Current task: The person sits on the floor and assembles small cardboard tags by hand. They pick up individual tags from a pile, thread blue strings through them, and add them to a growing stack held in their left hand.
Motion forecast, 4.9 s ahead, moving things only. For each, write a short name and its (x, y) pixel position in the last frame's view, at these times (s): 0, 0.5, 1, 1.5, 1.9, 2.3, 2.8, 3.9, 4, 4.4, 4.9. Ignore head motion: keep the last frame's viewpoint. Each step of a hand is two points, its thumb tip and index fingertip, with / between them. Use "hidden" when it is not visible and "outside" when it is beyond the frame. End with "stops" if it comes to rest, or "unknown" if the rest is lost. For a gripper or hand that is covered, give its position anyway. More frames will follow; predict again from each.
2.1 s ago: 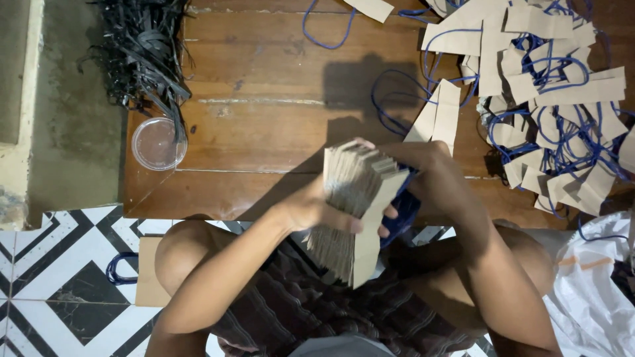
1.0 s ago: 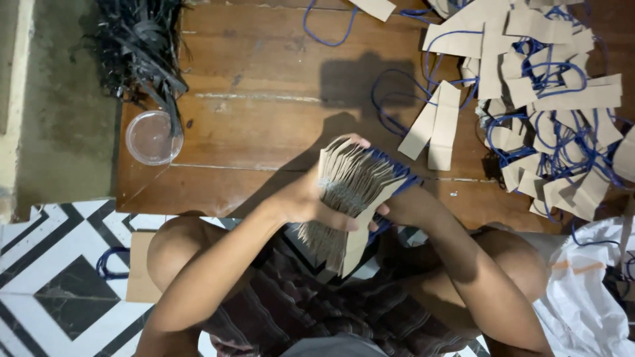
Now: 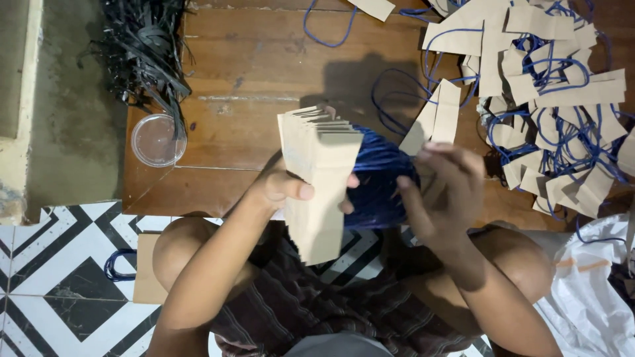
stack of cardboard tags with blue strings: (327, 183) (315, 179) (334, 195) (339, 190) (367, 170) (370, 181) (373, 185) (311, 151) (315, 153) (298, 138) (286, 129)
left hand: (311, 200)/(347, 156) (289, 196)/(330, 147) (315, 218)/(359, 182) (338, 206)/(371, 168) (377, 228)/(355, 124) (374, 248)/(381, 151) (389, 238)/(375, 155) (339, 167)/(339, 122) (342, 166)/(341, 120) (316, 140)/(319, 110) (288, 123)/(303, 102)
right hand: (402, 176)/(421, 153) (391, 166)/(395, 153) (394, 180)/(382, 159) (372, 182)/(384, 131) (358, 223)/(414, 122) (340, 232)/(358, 171) (343, 219)/(356, 182) (333, 225)/(345, 186) (340, 220)/(348, 188) (391, 153)/(419, 161) (397, 135)/(399, 131)

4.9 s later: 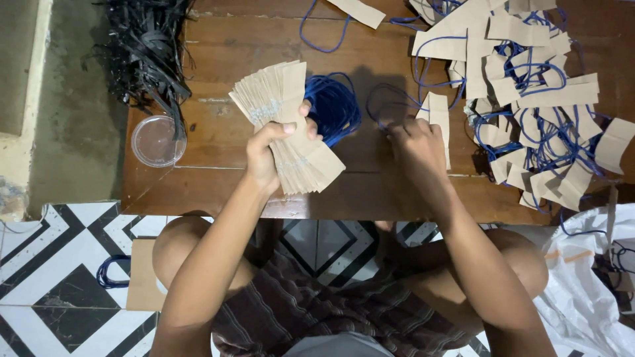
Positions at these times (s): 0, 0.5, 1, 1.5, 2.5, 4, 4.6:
stack of cardboard tags with blue strings: (288, 127) (294, 131) (294, 131) (276, 120) (267, 114) (283, 126) (318, 138)
cardboard tag with blue string: (422, 114) (439, 97) (407, 158) (405, 151) (405, 151) (375, 169) (372, 137)
cardboard tag with blue string: (439, 121) (448, 119) (397, 143) (398, 137) (408, 123) (375, 161) (374, 133)
left hand: (290, 120)/(304, 102) (300, 132)/(306, 104) (305, 128)/(308, 93) (284, 113)/(293, 94) (263, 108)/(279, 88) (312, 132)/(288, 90) (351, 164)/(292, 102)
right hand: (392, 136)/(393, 132) (515, 94)/(515, 92) (441, 106)/(440, 98) (440, 106)/(442, 100) (427, 103)/(426, 100) (403, 169)/(388, 158) (372, 170)/(388, 138)

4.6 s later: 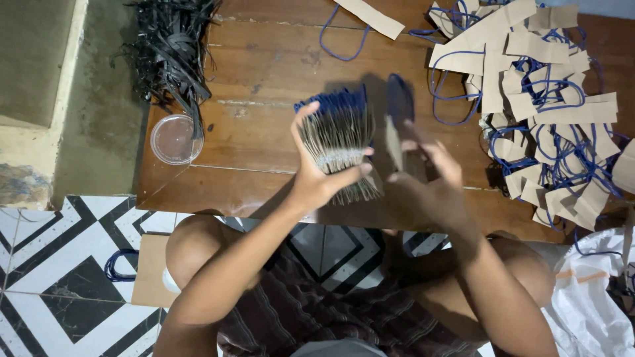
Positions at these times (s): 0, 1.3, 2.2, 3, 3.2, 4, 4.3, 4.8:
stack of cardboard tags with blue strings: (337, 144) (339, 152) (344, 151) (333, 149) (333, 152) (379, 237) (391, 340) (411, 229)
cardboard tag with blue string: (394, 147) (375, 152) hidden hidden hidden hidden hidden hidden
cardboard tag with blue string: (395, 143) (376, 145) hidden hidden hidden hidden hidden hidden
left hand: (368, 171)/(315, 107) (367, 173)/(321, 110) (366, 174)/(314, 109) (370, 154)/(334, 110) (369, 147)/(340, 103) (408, 291)/(376, 188) outside/(391, 307) (440, 280)/(419, 147)
right hand: (387, 179)/(405, 148) (373, 178)/(383, 153) (373, 176)/(379, 150) (366, 205)/(368, 167) (364, 225)/(365, 179) (405, 252)/(445, 185) (432, 355)/(505, 285) (425, 227)/(441, 171)

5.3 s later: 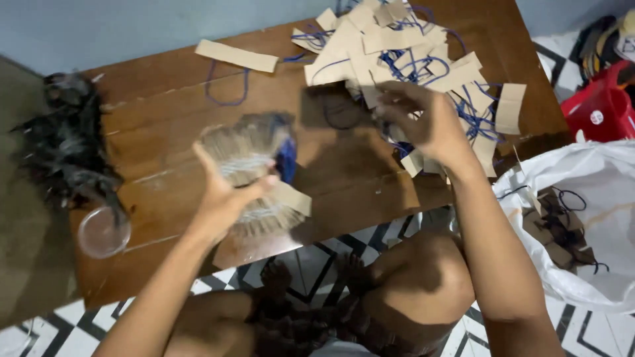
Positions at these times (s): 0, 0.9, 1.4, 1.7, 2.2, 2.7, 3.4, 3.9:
stack of cardboard tags with blue strings: (253, 177) (224, 174) (231, 169) (222, 163) (250, 166) (243, 168) (236, 166) (223, 168)
cardboard tag with blue string: (368, 84) (351, 86) (318, 86) (347, 117) (288, 153) (268, 145) (272, 149) hidden
left hand: (285, 190)/(237, 137) (245, 176)/(228, 149) (250, 169)/(241, 138) (236, 167)/(236, 148) (283, 188)/(233, 136) (281, 193)/(227, 137) (278, 181)/(195, 132) (258, 167)/(195, 133)
right hand: (380, 113)/(379, 86) (348, 114)/(369, 100) (345, 94)/(340, 91) (394, 64)/(387, 67) (313, 121)/(324, 85) (284, 178)/(269, 153) (279, 183)/(274, 152) (277, 207)/(262, 166)

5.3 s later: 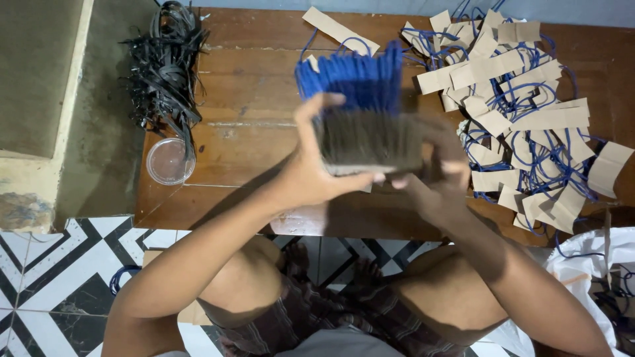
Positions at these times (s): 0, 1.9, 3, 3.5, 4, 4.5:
stack of cardboard tags with blue strings: (365, 131) (299, 113) (351, 130) (355, 130) (376, 138) (384, 178)
cardboard tag with blue string: hidden (370, 152) (394, 115) (402, 114) hidden hidden
left hand: (378, 176)/(330, 100) (305, 116)/(321, 76) (380, 161)/(322, 83) (383, 162)/(324, 81) (383, 188)/(367, 112) (374, 210)/(390, 168)
right hand: (395, 166)/(408, 135) (366, 160)/(372, 138) (385, 166)/(394, 136) (385, 170)/(391, 143) (404, 169)/(418, 117) (366, 227)/(386, 172)

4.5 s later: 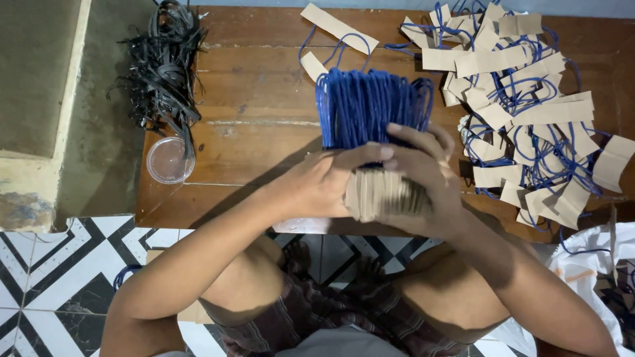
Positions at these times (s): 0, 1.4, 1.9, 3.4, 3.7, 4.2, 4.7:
stack of cardboard tags with blue strings: (382, 174) (259, 91) (248, 94) (354, 121) (344, 118) stops
left hand: (373, 207)/(387, 163) (272, 89)/(237, 53) (267, 90)/(241, 52) (386, 140)/(323, 52) (377, 135)/(311, 51) (373, 136)/(313, 57) (373, 138)/(310, 61)
right hand: (364, 223)/(384, 167) (376, 113)/(376, 99) (345, 109)/(346, 85) (397, 128)/(415, 89) (382, 149)/(386, 111) (377, 152)/(381, 117) (376, 148)/(375, 119)

